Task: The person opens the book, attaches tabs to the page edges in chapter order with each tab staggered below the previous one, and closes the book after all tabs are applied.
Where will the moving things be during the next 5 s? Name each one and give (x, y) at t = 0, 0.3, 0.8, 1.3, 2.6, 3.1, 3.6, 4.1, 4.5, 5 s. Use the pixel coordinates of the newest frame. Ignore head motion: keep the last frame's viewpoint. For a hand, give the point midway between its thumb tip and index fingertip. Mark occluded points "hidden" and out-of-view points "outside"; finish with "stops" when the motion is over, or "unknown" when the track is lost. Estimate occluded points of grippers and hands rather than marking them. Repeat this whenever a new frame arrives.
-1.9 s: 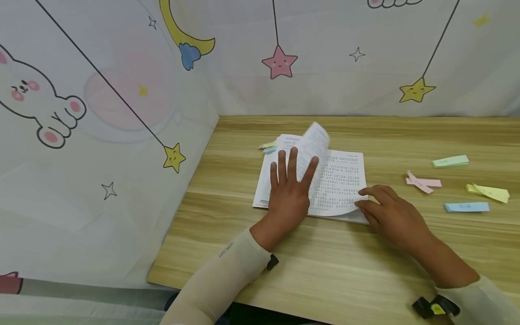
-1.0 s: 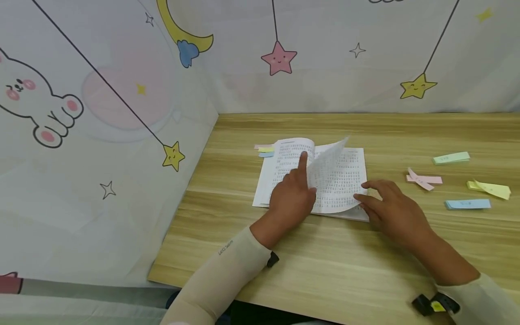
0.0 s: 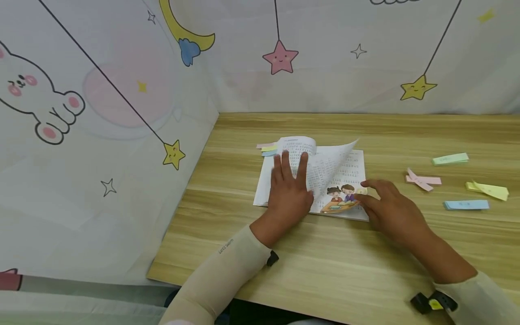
left hand: (305, 174) (309, 198) (306, 186) (309, 200) (306, 190) (313, 208) (313, 206) (311, 207) (310, 204) (298, 177)
right hand: (353, 201) (354, 204) (354, 199) (352, 201) (352, 200) (350, 186) (352, 200) (354, 201) (357, 202) (350, 203)

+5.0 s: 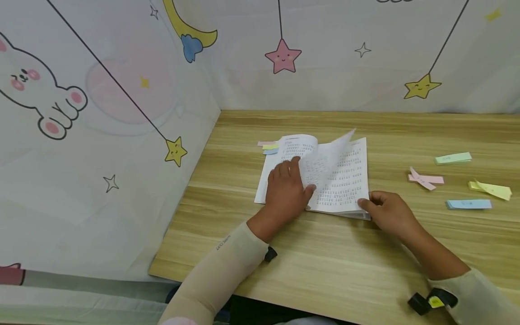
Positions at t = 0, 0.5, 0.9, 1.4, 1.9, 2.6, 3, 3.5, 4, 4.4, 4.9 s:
left hand: (301, 175) (311, 203) (307, 175) (311, 195) (297, 173) (315, 204) (308, 178) (311, 199) (303, 172) (308, 198) (311, 204)
right hand: (352, 202) (350, 193) (348, 192) (356, 184) (329, 210) (347, 202) (347, 204) (350, 206) (345, 202) (346, 212) (347, 212)

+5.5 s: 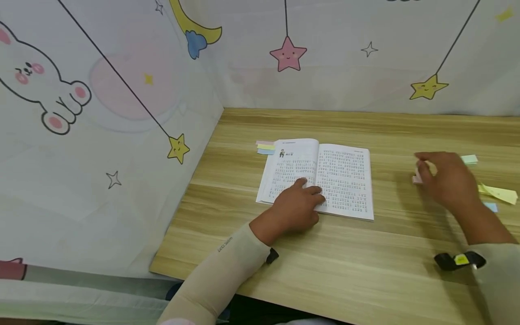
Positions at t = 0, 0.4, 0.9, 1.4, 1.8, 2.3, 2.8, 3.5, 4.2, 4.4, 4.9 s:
green sticky tab: (468, 159) (446, 163) (444, 162) (444, 164) (444, 164) (403, 156) (371, 165) (373, 165) (372, 167) (379, 169) (379, 169)
right hand: (408, 162) (442, 155) (438, 158) (442, 161) (440, 160) (395, 153) (362, 165) (360, 165) (361, 168) (361, 182) (374, 214)

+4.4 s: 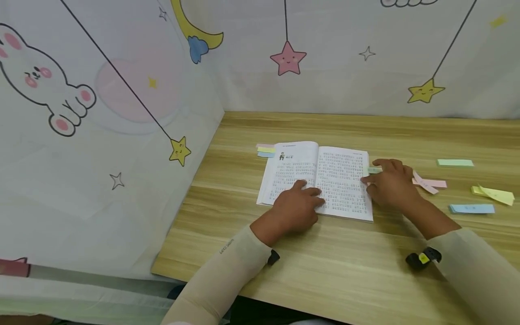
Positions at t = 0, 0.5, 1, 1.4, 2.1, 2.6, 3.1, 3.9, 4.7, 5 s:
green sticky tab: (376, 170) (376, 170) (370, 131) (275, 157) stops
left hand: (313, 207) (318, 208) (316, 182) (305, 178) (315, 187) (316, 201) (308, 170) (313, 175) (310, 175) (322, 202)
right hand: (360, 184) (373, 215) (358, 215) (356, 215) (360, 198) (358, 206) (358, 203) (356, 203) (354, 199) (356, 204)

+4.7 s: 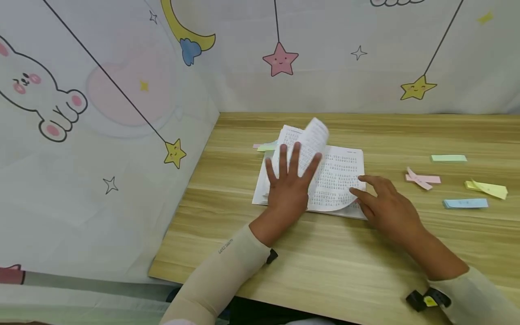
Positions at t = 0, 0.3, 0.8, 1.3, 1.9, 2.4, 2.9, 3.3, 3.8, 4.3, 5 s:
left hand: (305, 174) (317, 201) (319, 183) (301, 168) (315, 201) (316, 200) (309, 172) (312, 200) (295, 162) (314, 207) (299, 165)
right hand: (348, 198) (351, 202) (351, 201) (348, 194) (354, 195) (360, 204) (360, 202) (350, 200) (346, 211) (349, 208) (351, 203)

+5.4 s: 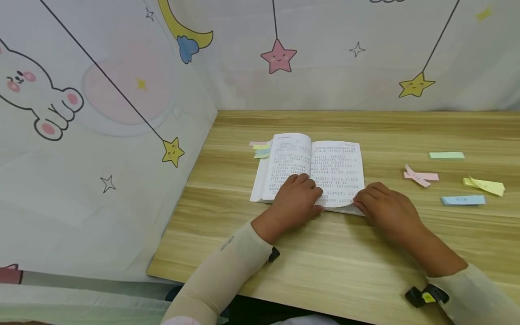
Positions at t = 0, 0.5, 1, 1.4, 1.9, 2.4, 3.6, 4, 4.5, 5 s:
pink sticky tab: (417, 177) (417, 177) (417, 177) (417, 177) (407, 172) (399, 169) (360, 169) (364, 168) (367, 170) (369, 169)
left hand: (314, 203) (311, 194) (293, 167) (308, 200) stops
right hand: (350, 203) (353, 200) (348, 208) (348, 210) (395, 167) (395, 168) (353, 169) (352, 167) (354, 172) (370, 193)

